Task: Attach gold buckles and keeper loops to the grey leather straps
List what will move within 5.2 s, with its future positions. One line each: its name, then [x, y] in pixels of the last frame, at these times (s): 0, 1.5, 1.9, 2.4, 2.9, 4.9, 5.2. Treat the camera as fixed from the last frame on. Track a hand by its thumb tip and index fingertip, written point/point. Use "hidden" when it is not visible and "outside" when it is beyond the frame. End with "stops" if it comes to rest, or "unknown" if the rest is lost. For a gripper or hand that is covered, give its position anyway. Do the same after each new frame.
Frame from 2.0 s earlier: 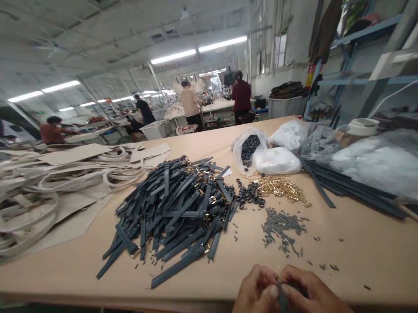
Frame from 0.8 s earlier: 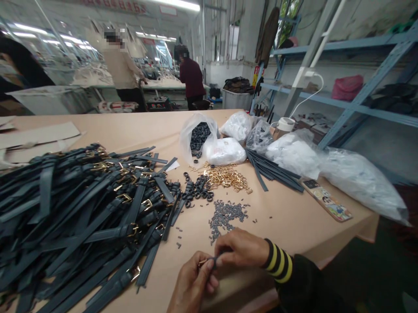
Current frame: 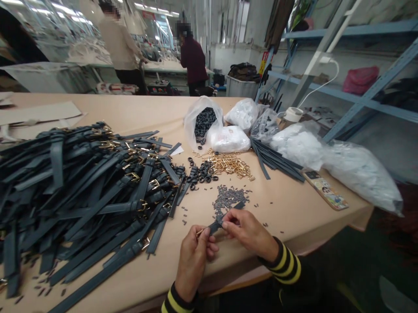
grey leather strap with gold buckle: [222, 220] [235, 260] [217, 255] [221, 278] [222, 281] hidden hidden
left hand: [211, 227]/[211, 235] [224, 276]/[225, 283] [200, 260]/[200, 275] [215, 274]/[216, 283] [219, 281]/[216, 292] [70, 120]/[71, 122] [71, 123]/[66, 117]
right hand: [223, 222]/[223, 227] [228, 285]/[221, 273] [231, 251]/[223, 235] [222, 287]/[223, 290] [228, 291]/[225, 287] [258, 163]/[261, 163] [265, 161]/[263, 166]

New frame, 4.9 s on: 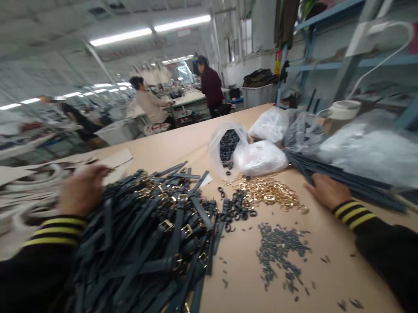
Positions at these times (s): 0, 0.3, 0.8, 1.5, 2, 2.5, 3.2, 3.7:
grey leather strap: [308, 177] [312, 178] outside outside outside outside [342, 311] [329, 306]
left hand: [112, 177]/[114, 177] [113, 180]/[111, 174] [255, 296]/[259, 305] outside outside outside outside/[280, 266] [235, 249]/[237, 238]
right hand: [304, 184]/[309, 183] [315, 183]/[314, 189] outside outside outside outside [311, 283]/[299, 265] [309, 287]/[305, 283]

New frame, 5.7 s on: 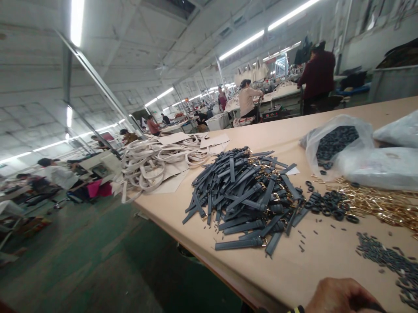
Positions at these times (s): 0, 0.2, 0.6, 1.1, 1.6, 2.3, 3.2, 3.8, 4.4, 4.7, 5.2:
grey leather strap: hidden outside outside outside outside [405, 307] [382, 307] outside outside outside outside
gold buckle: hidden hidden hidden hidden [364, 193] [372, 290] [351, 291] [362, 310] outside outside outside
dark grey keeper loop: hidden outside [406, 290] hidden hidden hidden hidden hidden hidden hidden hidden

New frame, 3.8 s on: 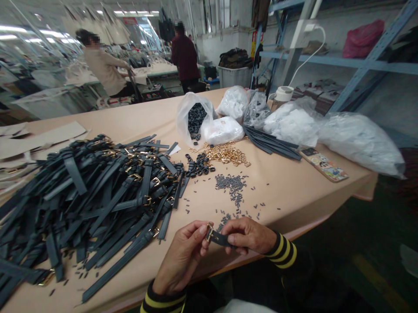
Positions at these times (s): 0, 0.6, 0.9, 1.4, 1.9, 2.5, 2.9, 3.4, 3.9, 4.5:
grey leather strap: [223, 240] [221, 233] [222, 233] [222, 231] [224, 238] [225, 233] [225, 241] [228, 250] [221, 238] [224, 203]
gold buckle: [210, 234] [220, 235] [221, 234] [222, 232] [222, 238] [221, 232] [223, 236] [216, 247] [211, 235] [201, 211]
left hand: [210, 227]/[212, 227] [221, 233]/[221, 234] [217, 233]/[221, 235] [220, 232]/[220, 234] [221, 233]/[223, 233] [217, 240]/[220, 235] [210, 241]/[216, 244] [220, 252]/[219, 255] [217, 235]/[214, 241] [211, 207]/[211, 216]
right hand: [227, 240]/[223, 242] [225, 237]/[222, 237] [226, 237]/[224, 239] [224, 235]/[226, 230] [221, 240]/[226, 241] [224, 235]/[227, 236] [222, 248]/[232, 244] [226, 260]/[231, 254] [223, 238]/[225, 241] [213, 169]/[213, 171]

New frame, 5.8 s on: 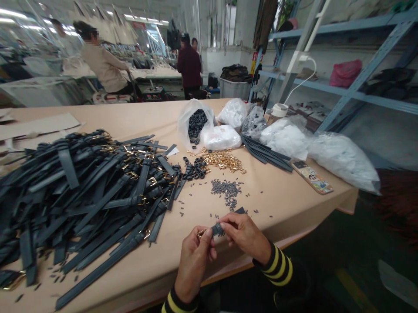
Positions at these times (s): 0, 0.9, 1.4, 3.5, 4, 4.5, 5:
grey leather strap: hidden hidden hidden hidden [253, 149] [254, 149] [224, 183]
dark grey keeper loop: [223, 224] [215, 229] [229, 227] hidden hidden hidden hidden
right hand: [221, 225]/[216, 227] [215, 234]/[216, 237] [230, 221]/[226, 214] [199, 202]/[198, 206] [251, 152]/[251, 152] [249, 152]/[249, 153] [229, 180]/[228, 187]

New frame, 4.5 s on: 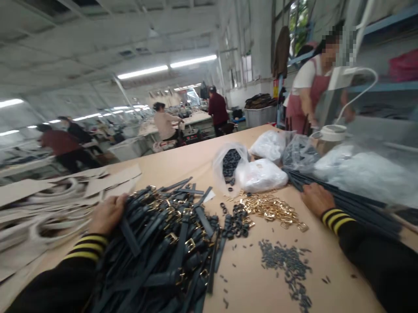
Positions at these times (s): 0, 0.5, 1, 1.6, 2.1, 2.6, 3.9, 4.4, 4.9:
grey leather strap: [307, 188] [285, 265] outside outside outside outside outside outside outside
dark grey keeper loop: hidden hidden hidden hidden hidden hidden [225, 228] [236, 243] outside
right hand: [300, 192]/[301, 194] [294, 263]/[292, 273] outside outside outside outside [287, 302]/outside [289, 304]/outside outside

